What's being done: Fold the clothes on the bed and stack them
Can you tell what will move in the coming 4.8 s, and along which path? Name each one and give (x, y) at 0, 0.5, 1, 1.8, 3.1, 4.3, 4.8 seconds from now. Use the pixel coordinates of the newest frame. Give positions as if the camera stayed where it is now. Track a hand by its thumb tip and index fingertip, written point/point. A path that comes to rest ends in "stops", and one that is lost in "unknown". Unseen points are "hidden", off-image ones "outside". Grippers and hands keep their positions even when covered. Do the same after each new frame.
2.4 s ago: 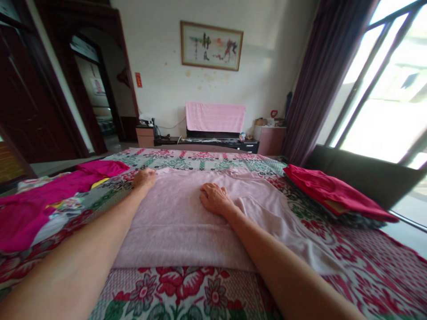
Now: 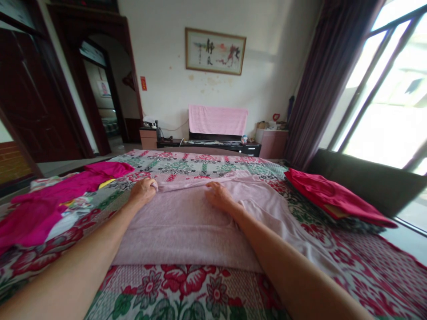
pale pink shirt: (211, 222) (209, 224) (208, 222) (206, 226) (203, 224) (204, 224) (207, 224)
left hand: (151, 188)/(157, 190) (152, 189)/(156, 190) (145, 184)/(151, 182) (145, 178)/(148, 173) (144, 190)/(145, 190) unknown
right hand: (208, 191)/(206, 185) (225, 177)/(225, 180) (235, 171)/(236, 176) (237, 188)/(251, 190) (216, 198)/(213, 199) (210, 201)/(210, 205) (210, 201)/(207, 202)

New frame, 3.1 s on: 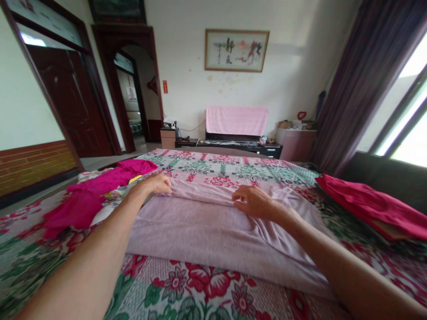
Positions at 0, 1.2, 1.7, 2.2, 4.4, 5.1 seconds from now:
right hand: (238, 202)/(234, 202) (232, 204)/(231, 208) (231, 204)/(228, 204) (238, 214)/(228, 206) unknown

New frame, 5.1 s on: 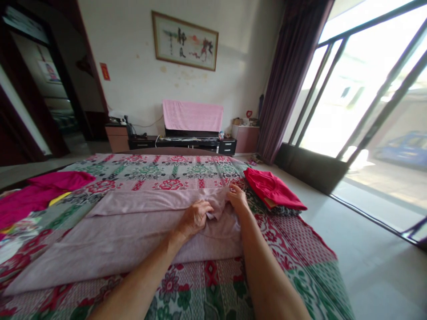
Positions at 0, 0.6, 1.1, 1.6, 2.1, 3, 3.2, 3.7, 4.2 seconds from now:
left hand: (203, 215)/(216, 214) (189, 206)/(194, 205) (193, 205)/(196, 206) (193, 205)/(199, 202) (204, 216)/(210, 211) (203, 205)/(205, 203) (205, 213)/(206, 202) (204, 215)/(205, 204) (213, 219)/(214, 208)

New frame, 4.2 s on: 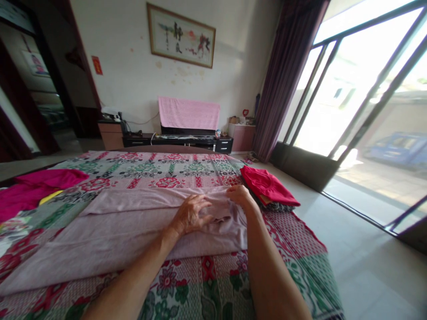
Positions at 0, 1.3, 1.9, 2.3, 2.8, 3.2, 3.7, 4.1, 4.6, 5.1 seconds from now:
pale pink shirt: (153, 224) (169, 225) stops
left hand: (210, 216)/(211, 205) (170, 205)/(163, 198) (169, 207)/(161, 198) (169, 207)/(161, 198) (169, 207)/(161, 198) (168, 208)/(161, 198) (168, 208)/(160, 198) (166, 207)/(160, 197) (228, 202)/(226, 191) (225, 203)/(227, 207)
right hand: (229, 195)/(226, 194) (200, 198)/(198, 195) (189, 189)/(189, 188) (190, 186)/(191, 188) (199, 181)/(200, 188) (202, 185)/(203, 187) (229, 181)/(228, 182) (233, 186)/(231, 185) stops

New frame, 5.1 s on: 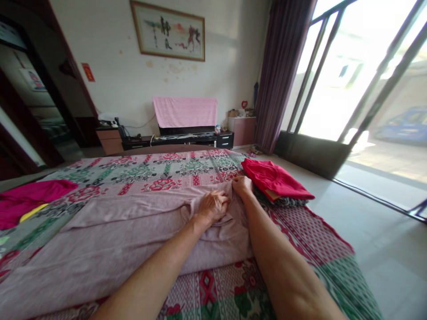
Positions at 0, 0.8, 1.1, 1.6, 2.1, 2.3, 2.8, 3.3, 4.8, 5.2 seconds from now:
left hand: (226, 202)/(229, 206) (226, 223)/(225, 215) (226, 220)/(227, 218) (220, 209)/(224, 208) (201, 207)/(194, 196) (199, 209)/(194, 197) (138, 223)/(141, 210) (133, 221)/(132, 207) (114, 221)/(121, 224) (118, 221)/(125, 220)
right hand: (233, 182)/(232, 181) (222, 187)/(219, 186) (223, 187)/(219, 183) (223, 184)/(219, 181) (199, 192)/(198, 189) (201, 194)/(196, 190) (202, 195)/(197, 190) (187, 199)/(183, 197) (171, 214)/(158, 214) (157, 226)/(150, 215)

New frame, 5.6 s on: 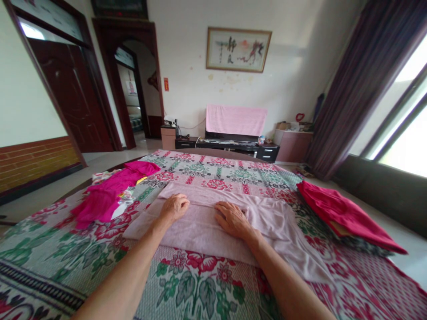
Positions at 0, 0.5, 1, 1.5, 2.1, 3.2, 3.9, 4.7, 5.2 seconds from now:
right hand: (217, 216)/(214, 208) (226, 201)/(220, 196) (227, 202)/(225, 195) (207, 211)/(205, 200) (205, 215)/(203, 203) stops

